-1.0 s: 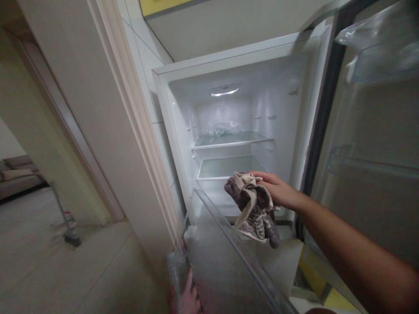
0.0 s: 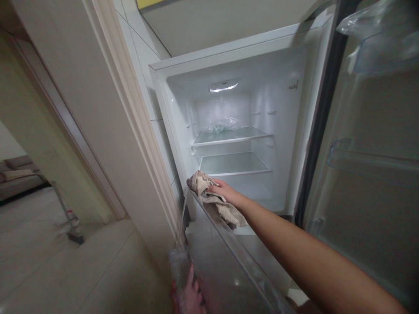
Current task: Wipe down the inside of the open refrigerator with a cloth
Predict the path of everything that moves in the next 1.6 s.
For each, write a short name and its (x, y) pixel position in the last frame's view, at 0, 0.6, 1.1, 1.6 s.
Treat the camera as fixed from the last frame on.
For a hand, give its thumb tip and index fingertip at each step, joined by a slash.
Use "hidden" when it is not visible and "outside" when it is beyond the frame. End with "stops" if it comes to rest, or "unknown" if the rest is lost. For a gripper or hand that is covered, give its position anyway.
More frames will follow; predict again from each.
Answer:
gray and cream cloth: (213, 199) (230, 236) (247, 240) (268, 246)
clear plastic fridge drawer: (223, 260) (207, 273) (216, 275) (226, 278)
right hand: (203, 189)/(199, 186) (225, 230)/(211, 226) unknown

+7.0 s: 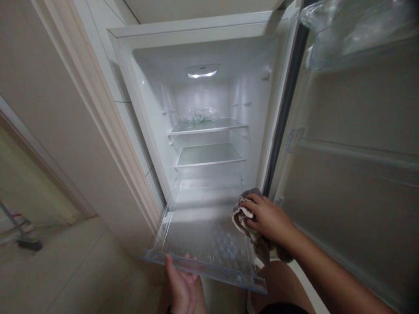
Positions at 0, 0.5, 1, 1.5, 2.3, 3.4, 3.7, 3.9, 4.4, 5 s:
gray and cream cloth: (253, 223) (241, 221) (238, 217) (238, 195) (210, 237) (203, 211) (188, 239) (207, 235) (199, 228) (211, 205)
clear plastic fridge drawer: (206, 231) (206, 235) (207, 236) (206, 233) (208, 228) (210, 228) (212, 231) (212, 227) (210, 225) (207, 215)
left hand: (168, 255)/(180, 250) (173, 256)/(181, 253) (189, 256)/(187, 255) (191, 254)/(188, 252) (195, 255)/(195, 253) (195, 254)/(193, 254) (195, 254)/(194, 254) (194, 252)/(191, 252) (192, 250)/(191, 250) (190, 249)/(183, 244)
right hand: (249, 218)/(240, 205) (238, 233)/(232, 225) (234, 218)/(227, 212) (224, 200)/(224, 200) (204, 254)/(203, 253) (201, 205)/(197, 188) (190, 251)/(179, 247) (207, 242)/(196, 245) (201, 234)/(189, 229) (211, 206)/(203, 197)

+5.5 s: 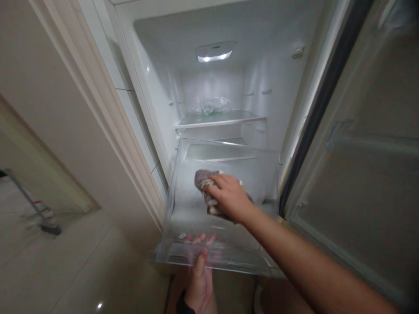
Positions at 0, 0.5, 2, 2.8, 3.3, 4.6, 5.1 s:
gray and cream cloth: (215, 192) (207, 197) (223, 189) (229, 167) (190, 183) (232, 178) (242, 171)
clear plastic fridge drawer: (221, 204) (216, 190) (205, 163) (207, 143) (225, 146) (209, 150) (224, 137)
left hand: (201, 246)/(192, 237) (195, 237)/(183, 221) (186, 212)/(177, 201) (182, 204)/(174, 193) (192, 206)/(188, 194) (204, 202)/(195, 194) (240, 229)/(240, 209)
right hand: (212, 194)/(206, 188) (206, 205)/(202, 200) (221, 191)/(219, 186) (222, 169)/(220, 164) (186, 204)/(188, 201) (257, 195)/(249, 181) (264, 189)/(259, 173)

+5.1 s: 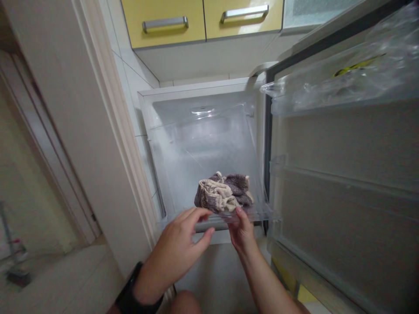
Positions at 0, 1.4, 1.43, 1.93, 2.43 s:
gray and cream cloth: (223, 193) (206, 166) (201, 159) (211, 158) (206, 158)
clear plastic fridge drawer: (208, 168) (214, 187) (214, 187) (218, 185) (206, 192)
left hand: (214, 230)/(216, 218) (198, 165)/(206, 161) (196, 163)/(203, 157) (223, 165)/(222, 148) (217, 163)/(225, 158)
right hand: (236, 205)/(236, 194) (238, 220)/(246, 215) (238, 219)/(245, 215) (240, 221)/(249, 216) (241, 226)/(245, 219)

